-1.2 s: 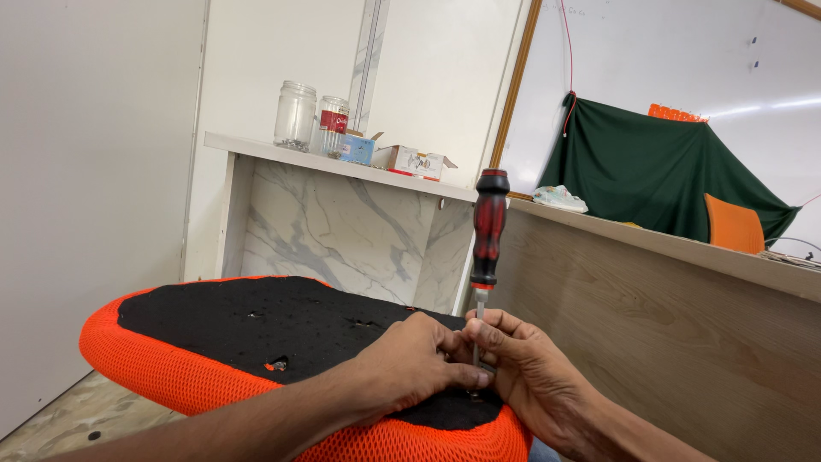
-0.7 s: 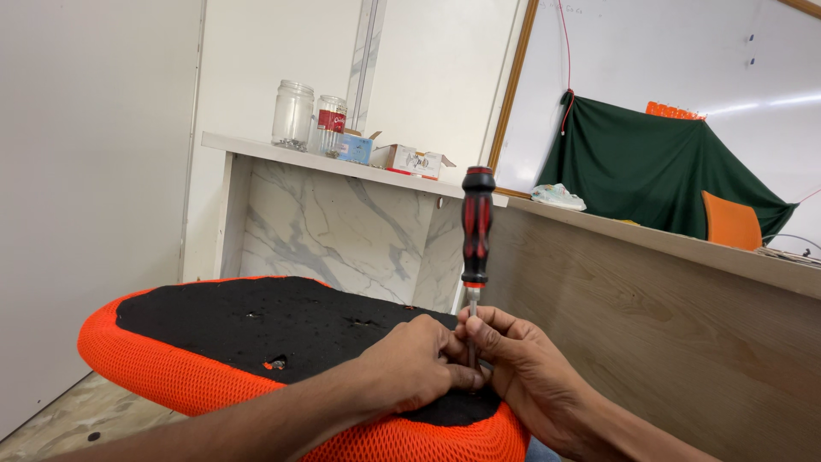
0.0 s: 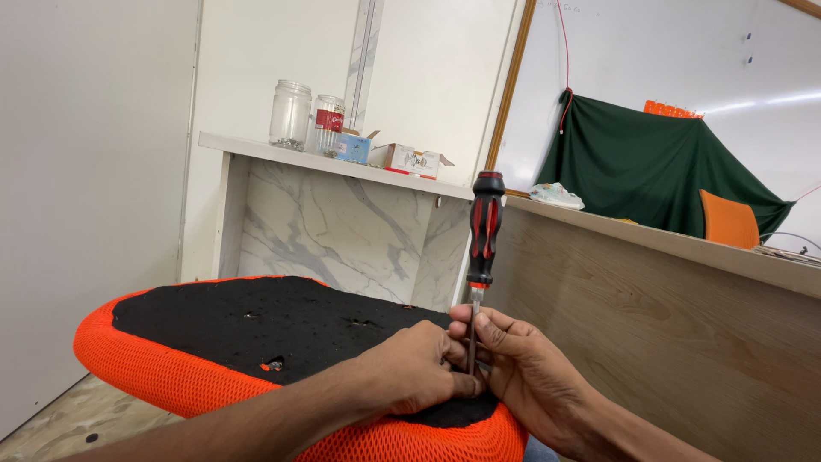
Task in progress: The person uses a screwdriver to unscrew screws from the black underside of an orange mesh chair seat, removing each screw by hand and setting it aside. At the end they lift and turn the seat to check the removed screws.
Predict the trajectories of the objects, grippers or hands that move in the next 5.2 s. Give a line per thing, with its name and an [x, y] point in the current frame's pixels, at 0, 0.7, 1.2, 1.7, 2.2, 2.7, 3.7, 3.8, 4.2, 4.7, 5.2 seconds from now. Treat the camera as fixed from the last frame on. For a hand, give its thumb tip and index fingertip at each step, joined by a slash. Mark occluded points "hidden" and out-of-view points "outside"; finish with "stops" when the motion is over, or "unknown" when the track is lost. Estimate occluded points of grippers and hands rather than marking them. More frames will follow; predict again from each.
red and black screwdriver: [481, 266] [482, 268] [478, 266] [475, 265] [490, 268] [494, 267] [492, 274] [488, 271] [497, 270] [491, 269] [477, 266]
right hand: [480, 316]/[456, 318] [478, 313]/[462, 323] [477, 315]/[462, 324] [482, 271]/[446, 263] [480, 279]/[487, 290] [484, 318]/[478, 320] [480, 281]/[474, 287] [476, 296]/[458, 301] [479, 320]/[471, 322] [476, 307]/[461, 312] [481, 272]/[461, 285]

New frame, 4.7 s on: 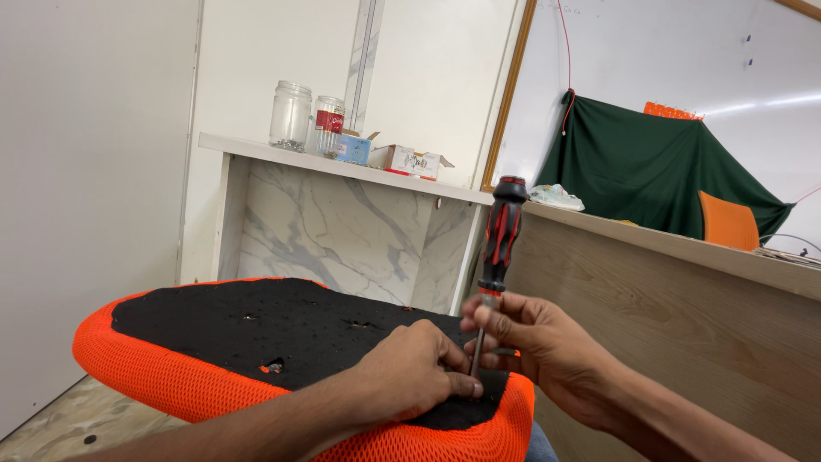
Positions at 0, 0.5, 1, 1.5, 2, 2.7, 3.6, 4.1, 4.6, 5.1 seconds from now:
red and black screwdriver: [493, 269] [479, 267] [494, 271] [476, 267] [476, 269] [480, 273] [465, 327] [447, 341] [463, 339] [468, 339]
left hand: [476, 394]/[472, 388] [477, 395]/[474, 396] [475, 397]/[473, 391] [479, 399]/[470, 392] [479, 392]/[473, 394] [478, 386]/[467, 390] [213, 327]/[191, 328] [141, 327]/[99, 336] [127, 309]/[108, 325] [145, 316]/[103, 347]
right hand: [478, 308]/[463, 312] [483, 273]/[463, 286] [476, 281]/[492, 289] [482, 273]/[461, 285] [472, 277]/[478, 291] [481, 293]/[458, 297] [459, 365]/[472, 365] [452, 365]/[472, 361] [468, 358]/[487, 369] [472, 354]/[491, 369]

